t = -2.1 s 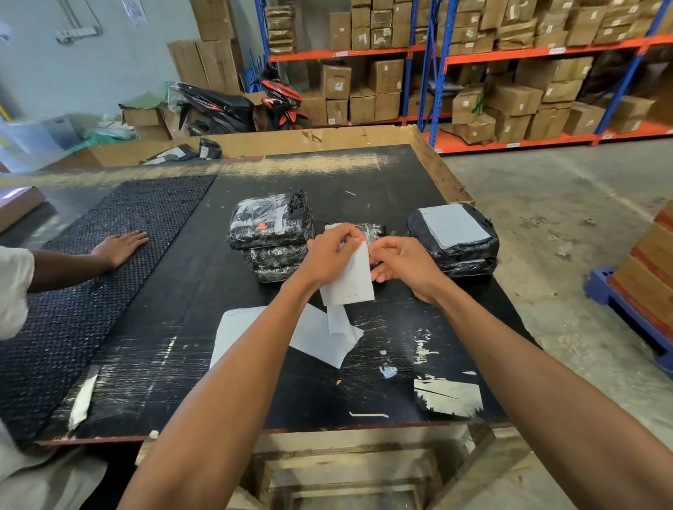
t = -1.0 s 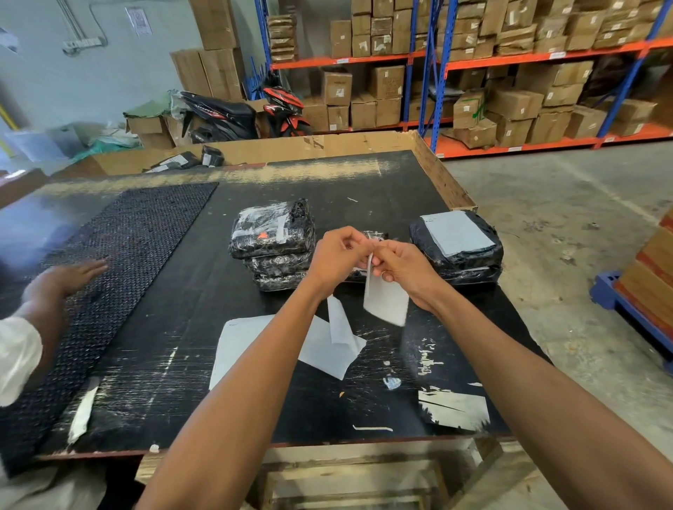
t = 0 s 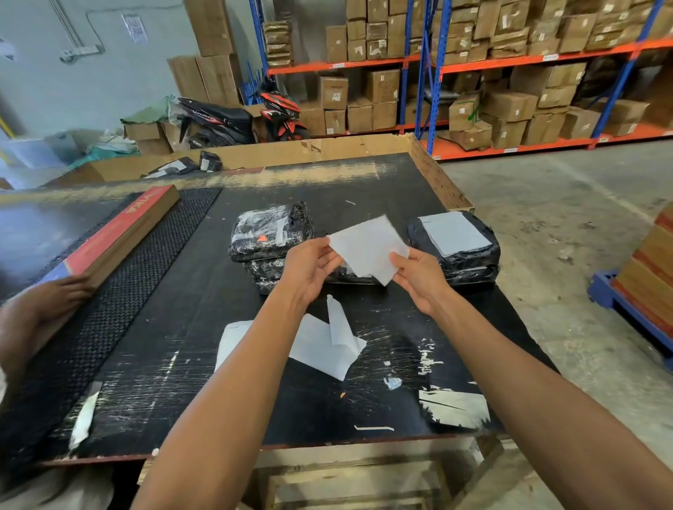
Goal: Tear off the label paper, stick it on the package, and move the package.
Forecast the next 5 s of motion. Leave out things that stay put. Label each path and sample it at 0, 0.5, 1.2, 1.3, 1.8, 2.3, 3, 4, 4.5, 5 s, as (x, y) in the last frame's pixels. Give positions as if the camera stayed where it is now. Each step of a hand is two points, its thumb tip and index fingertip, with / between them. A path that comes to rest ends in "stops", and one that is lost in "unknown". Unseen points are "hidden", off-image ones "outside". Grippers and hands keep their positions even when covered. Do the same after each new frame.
white shipping label: (367, 246) (319, 243) (336, 254) (344, 256) (399, 267) (370, 238) (359, 236) (358, 240) (358, 237) (359, 248)
curled white backing paper: (385, 271) (404, 283) (303, 316) stops
left hand: (330, 242)/(334, 241) (289, 241)/(282, 242) (313, 252)/(314, 250) (321, 254)/(323, 252) (341, 239)/(360, 250) (346, 247)/(348, 243) (333, 248)/(339, 239) (338, 264)/(341, 246) (343, 264)/(324, 233) (343, 252)/(351, 241)
right hand: (389, 258)/(386, 249) (430, 304)/(424, 293) (367, 303)/(375, 283) (367, 298)/(380, 268) (414, 264)/(414, 262) (381, 254)/(382, 242) (373, 246)/(377, 245) (368, 260)/(375, 252) (367, 259)/(386, 241) (374, 249)/(365, 246)

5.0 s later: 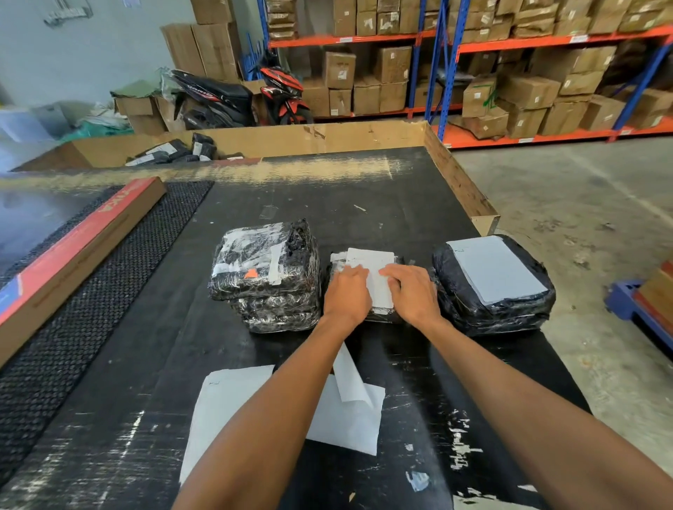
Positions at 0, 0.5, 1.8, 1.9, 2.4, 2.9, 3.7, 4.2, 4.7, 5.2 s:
white shipping label: (372, 277) (377, 281) (491, 242) (494, 244) (493, 237) (505, 240) stops
black plastic-wrapped package: (371, 287) (371, 287) (492, 254) (495, 256) (491, 250) (502, 252) stops
white shipping label: hidden hidden hidden hidden hidden (239, 427) (239, 427) (243, 426) (270, 367) (329, 363)
left hand: (353, 283)/(362, 267) (363, 260)/(358, 250) (390, 310)/(372, 287) (389, 314)/(373, 291) (394, 323)/(387, 309) (238, 373)/(265, 360) (236, 390)/(241, 365) (222, 385)/(230, 362) (219, 382)/(229, 357) (321, 350)/(323, 343)
right hand: (391, 278)/(379, 273) (385, 265)/(404, 262) (506, 236)/(505, 246) (510, 232)/(510, 245) (515, 241)/(513, 228) (303, 361)/(297, 361) (286, 377)/(285, 370) (270, 388)/(286, 403) (294, 347)/(286, 350) (356, 320)/(356, 316)

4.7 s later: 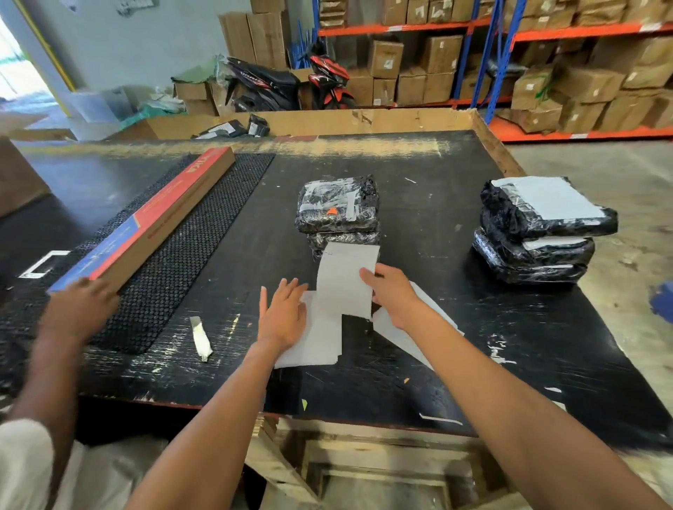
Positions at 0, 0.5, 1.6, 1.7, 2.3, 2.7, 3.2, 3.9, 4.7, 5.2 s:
white shipping label: (346, 280) (397, 274) (401, 275) (401, 275) (417, 280) (429, 271) (447, 245) (421, 233) (384, 216) (405, 218)
curled white backing paper: hidden hidden hidden hidden hidden hidden hidden (431, 277) (416, 301) (364, 342)
left hand: (298, 298)/(304, 282) (388, 269)/(390, 265) (397, 253)/(395, 249) (398, 254)/(395, 250) (408, 255)/(387, 230) (429, 231)/(423, 236) (414, 224)/(417, 227) (393, 223)/(397, 221) (355, 205)/(354, 205) (389, 219)/(388, 224)
right hand: (363, 271)/(356, 273) (418, 249)/(418, 244) (435, 252)/(430, 257) (435, 252)/(430, 258) (432, 252)/(427, 255) (425, 239)/(422, 247) (438, 239)/(433, 242) (441, 240)/(430, 241) (424, 287)/(427, 305) (413, 247)/(420, 243)

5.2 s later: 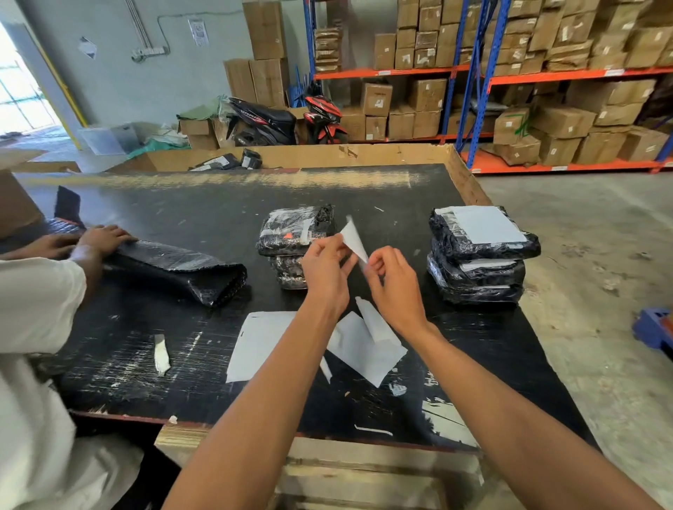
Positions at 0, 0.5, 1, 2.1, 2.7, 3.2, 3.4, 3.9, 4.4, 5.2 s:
white shipping label: (353, 240) (358, 252) (296, 211) (297, 222) (304, 228) (317, 217) (322, 220) (392, 266) (480, 330) (493, 331)
black wrapped package with orange sticker: (296, 229) (296, 229) (296, 229) (296, 229) (296, 229) (311, 220) (318, 224) (384, 266) (482, 333) (496, 334)
left hand: (343, 240)/(340, 245) (336, 250)/(331, 245) (271, 214)/(275, 210) (288, 219)/(291, 209) (293, 207)/(286, 202) (295, 202)/(290, 189) (300, 204)/(296, 190) (339, 237)/(337, 230) (341, 243)/(336, 236) (331, 282)/(335, 268)
right hand: (366, 266)/(372, 263) (376, 253)/(379, 251) (312, 222)/(317, 210) (309, 219)/(301, 220) (315, 204)/(331, 198) (332, 202)/(342, 222) (336, 203)/(349, 225) (404, 249)/(401, 264) (494, 299)/(508, 311) (448, 288)/(446, 283)

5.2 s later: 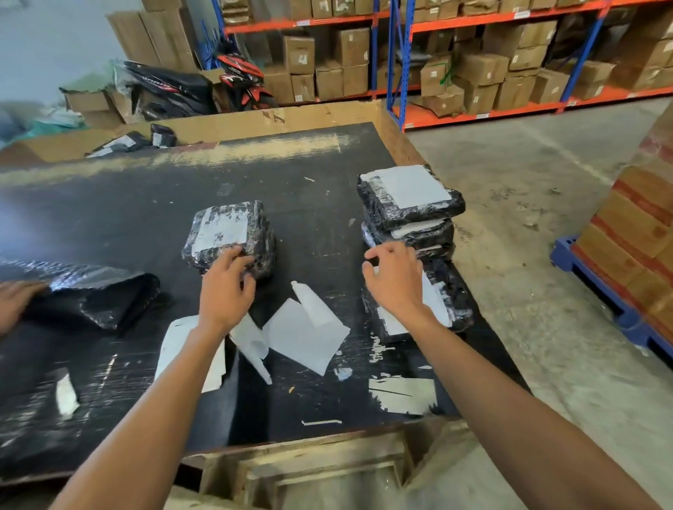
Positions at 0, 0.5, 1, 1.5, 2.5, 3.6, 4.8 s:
white shipping label: (187, 353) (187, 353) (187, 353) (200, 352) (241, 294) (262, 285) (287, 250)
left hand: (247, 276)/(250, 260) (188, 328)/(197, 313) (190, 329)/(198, 311) (188, 328)/(197, 311) (231, 275)/(240, 277) (268, 259)/(268, 255) (264, 239)/(269, 237)
right hand: (368, 263)/(366, 257) (232, 322)/(233, 334) (223, 319)/(231, 323) (215, 326)/(231, 331) (260, 279)/(257, 277) (295, 252)/(291, 259) (299, 243)/(293, 250)

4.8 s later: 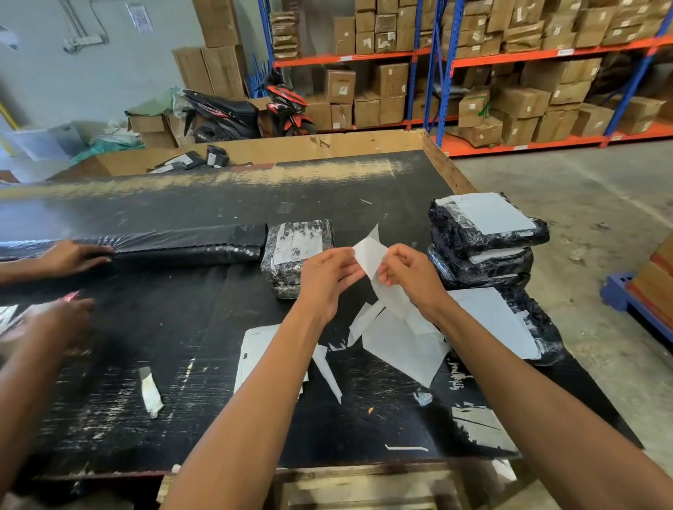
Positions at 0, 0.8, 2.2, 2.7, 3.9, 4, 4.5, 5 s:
white shipping label: (379, 268) (331, 253) (357, 262) (304, 230) (300, 243) (302, 245) stops
curled white backing paper: hidden (410, 251) (358, 363) stops
left hand: (353, 256)/(358, 255) (294, 254)/(296, 252) (333, 264)/(334, 263) (280, 235)/(281, 230) (286, 244)/(296, 234) (291, 240)/(301, 231) (297, 232)/(297, 223) (282, 230)/(268, 223)
right hand: (384, 262)/(379, 269) (447, 264)/(437, 251) (383, 257)/(385, 256) (326, 243)/(328, 228) (313, 242)/(303, 242) (314, 240)/(307, 236) (305, 239)/(317, 219) (326, 241)/(338, 229)

